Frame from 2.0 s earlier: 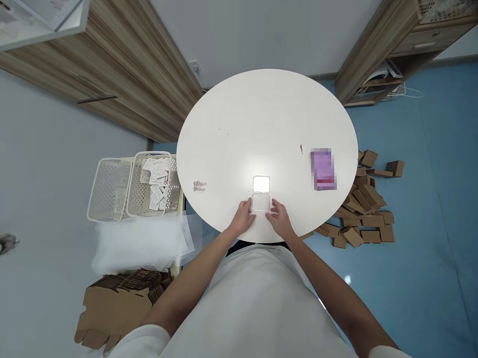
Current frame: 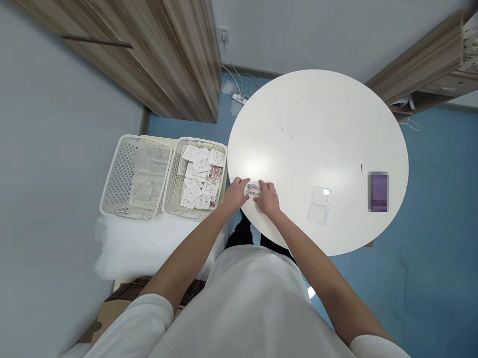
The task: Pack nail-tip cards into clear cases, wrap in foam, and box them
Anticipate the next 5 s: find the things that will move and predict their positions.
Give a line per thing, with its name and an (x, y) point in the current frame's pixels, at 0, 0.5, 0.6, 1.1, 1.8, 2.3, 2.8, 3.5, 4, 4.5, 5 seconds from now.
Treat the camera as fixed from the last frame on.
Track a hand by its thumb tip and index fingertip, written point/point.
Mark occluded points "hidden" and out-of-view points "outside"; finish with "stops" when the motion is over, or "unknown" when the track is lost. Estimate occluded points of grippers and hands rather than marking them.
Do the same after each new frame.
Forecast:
clear hinged plastic case: (319, 207) (319, 207) (319, 207) (319, 207) (319, 207) (319, 207) (319, 206) (321, 209) (331, 233) (341, 247) (337, 256)
white card with pink nail tips: (252, 189) (254, 189) (254, 191) (274, 205) (319, 214) (316, 213) (316, 212) (319, 216) (326, 238) (335, 253) (335, 256)
left hand: (248, 196)/(249, 180) (248, 196)/(251, 182) (248, 196)/(251, 182) (267, 212)/(270, 194) (310, 222)/(314, 205) (307, 221)/(312, 202) (309, 219)/(304, 204) (309, 220)/(306, 208) (319, 244)/(311, 227) (325, 257)/(317, 239) (322, 256)/(319, 243)
right hand: (256, 198)/(258, 181) (257, 200)/(260, 182) (258, 201)/(261, 182) (278, 214)/(282, 194) (321, 224)/(324, 207) (318, 222)/(320, 206) (319, 222)/(324, 202) (321, 225)/(323, 207) (334, 252)/(340, 225) (358, 246)/(347, 231) (357, 254)/(346, 242)

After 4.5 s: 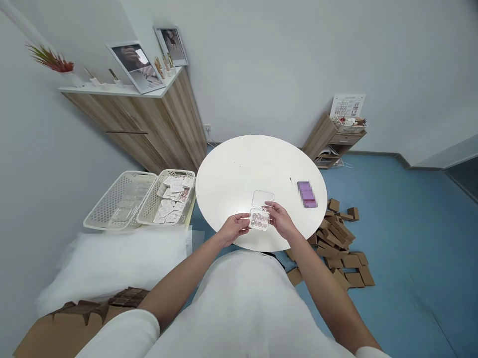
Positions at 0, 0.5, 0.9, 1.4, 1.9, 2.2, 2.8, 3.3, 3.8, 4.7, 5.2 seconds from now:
clear hinged plastic case: (261, 213) (258, 218) (257, 223) (255, 221) (260, 220) (267, 217) (266, 214) (240, 212) (209, 202) (207, 196) (206, 194)
white card with pink nail tips: (259, 220) (258, 220) (257, 224) (255, 222) (260, 221) (266, 218) (266, 215) (241, 213) (209, 203) (207, 196) (206, 195)
left hand: (250, 221)/(251, 217) (249, 221)/(251, 218) (248, 223)/(250, 225) (250, 226)/(250, 223) (255, 228)/(254, 237) (262, 225)/(258, 234) (262, 222)/(257, 212) (236, 219)/(232, 209) (206, 207)/(202, 199) (205, 203)/(201, 194) (206, 204)/(198, 194)
right hand: (269, 208)/(265, 204) (268, 213)/(264, 208) (266, 219)/(262, 214) (262, 227)/(263, 220) (267, 227)/(268, 223) (272, 224)/(274, 220) (275, 219)/(275, 210) (248, 219)/(248, 207) (214, 207)/(217, 198) (208, 205)/(214, 191) (208, 207)/(217, 191)

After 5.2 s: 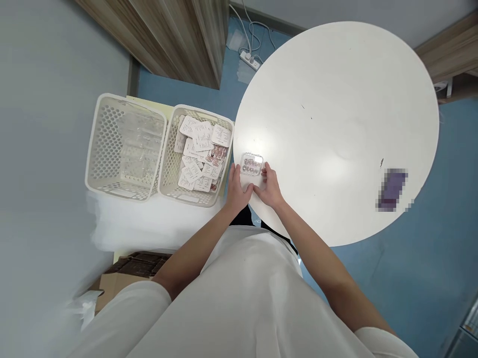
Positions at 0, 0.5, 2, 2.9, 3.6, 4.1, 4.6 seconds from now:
white foam wrapping sheet: hidden hidden (145, 253) (148, 235) (153, 310) (239, 306) (313, 271)
left hand: (252, 185)/(241, 165) (260, 204)/(247, 186) (177, 267)/(167, 253) unknown
right hand: (253, 186)/(267, 162) (279, 213)/(284, 191) (223, 254)/(215, 240) (183, 220)/(178, 215) (165, 289)/(162, 266) (249, 302)/(238, 275) (377, 311)/(347, 288)

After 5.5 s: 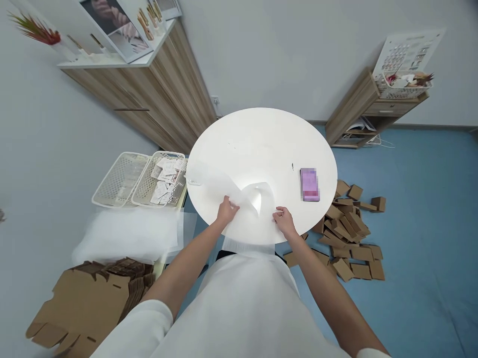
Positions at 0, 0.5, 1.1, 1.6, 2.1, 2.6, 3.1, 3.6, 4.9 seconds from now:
clear hinged plastic case: (195, 177) (195, 177) (195, 177) (195, 177) (195, 177) (195, 180) (215, 184) (248, 209) (246, 211)
white card with pink nail tips: (196, 178) (196, 178) (196, 178) (196, 178) (196, 178) (196, 180) (215, 185) (248, 210) (247, 212)
white foam wrapping sheet: (239, 197) (244, 188) (248, 190) (249, 186) (247, 187) (247, 187) (247, 187) (247, 187) (246, 197)
left hand: (238, 207)/(231, 199) (240, 206)/(237, 190) (239, 218)/(241, 202) (241, 221)/(241, 204) (223, 205)/(218, 192) (191, 189)/(190, 179) (206, 194)/(208, 183) (237, 219)/(242, 208) (227, 224)/(233, 224)
right hand: (274, 214)/(275, 209) (254, 219)/(248, 204) (261, 214)/(261, 199) (266, 212)/(265, 199) (229, 199)/(231, 186) (196, 187)/(199, 178) (217, 194)/(220, 183) (255, 222)/(253, 208) (251, 233)/(253, 226)

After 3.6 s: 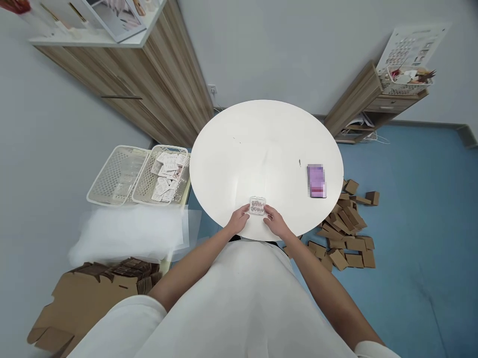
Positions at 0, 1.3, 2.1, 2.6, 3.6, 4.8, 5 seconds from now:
white foam wrapping sheet: (256, 187) (255, 193) (255, 198) (255, 199) (255, 201) (254, 207) (254, 206)
left hand: (247, 216)/(251, 204) (237, 221)/(242, 221) (237, 208)/(240, 208) (246, 219)/(251, 211) (249, 208)/(251, 206) (248, 220)/(253, 211) (250, 211)/(251, 210)
right hand: (265, 219)/(262, 205) (261, 230)/(263, 223) (274, 214)/(274, 211) (261, 219)/(260, 213) (262, 209)/(262, 207) (259, 221)/(259, 215) (262, 213)/(260, 211)

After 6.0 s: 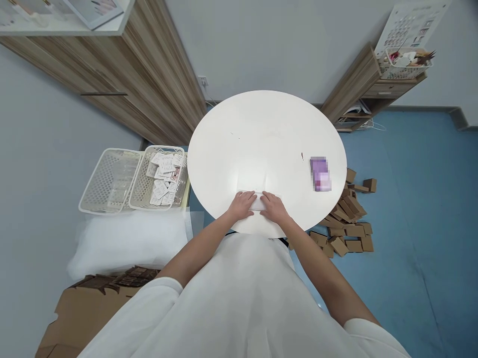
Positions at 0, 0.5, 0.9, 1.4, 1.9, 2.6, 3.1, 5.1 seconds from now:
white foam wrapping sheet: (257, 199) (256, 207) (255, 197) (256, 194) (254, 193) (253, 192) (252, 189) (250, 190)
white foam wrapping sheet: hidden hidden (273, 224) (278, 219) (274, 217) (276, 216) (269, 217) (275, 191)
left hand: (253, 212)/(258, 198) (253, 219)/(256, 211) (244, 195)/(243, 193) (256, 210)/(262, 201) (257, 211)/(262, 201) (262, 216)/(266, 201) (259, 207)/(261, 194) (262, 229)/(268, 203)
right hand: (263, 211)/(261, 200) (261, 220)/(261, 213) (267, 197)/(266, 192) (276, 204)/(278, 200) (279, 202)/(286, 191) (278, 199)/(281, 187) (266, 203)/(260, 196) (288, 173)/(287, 173)

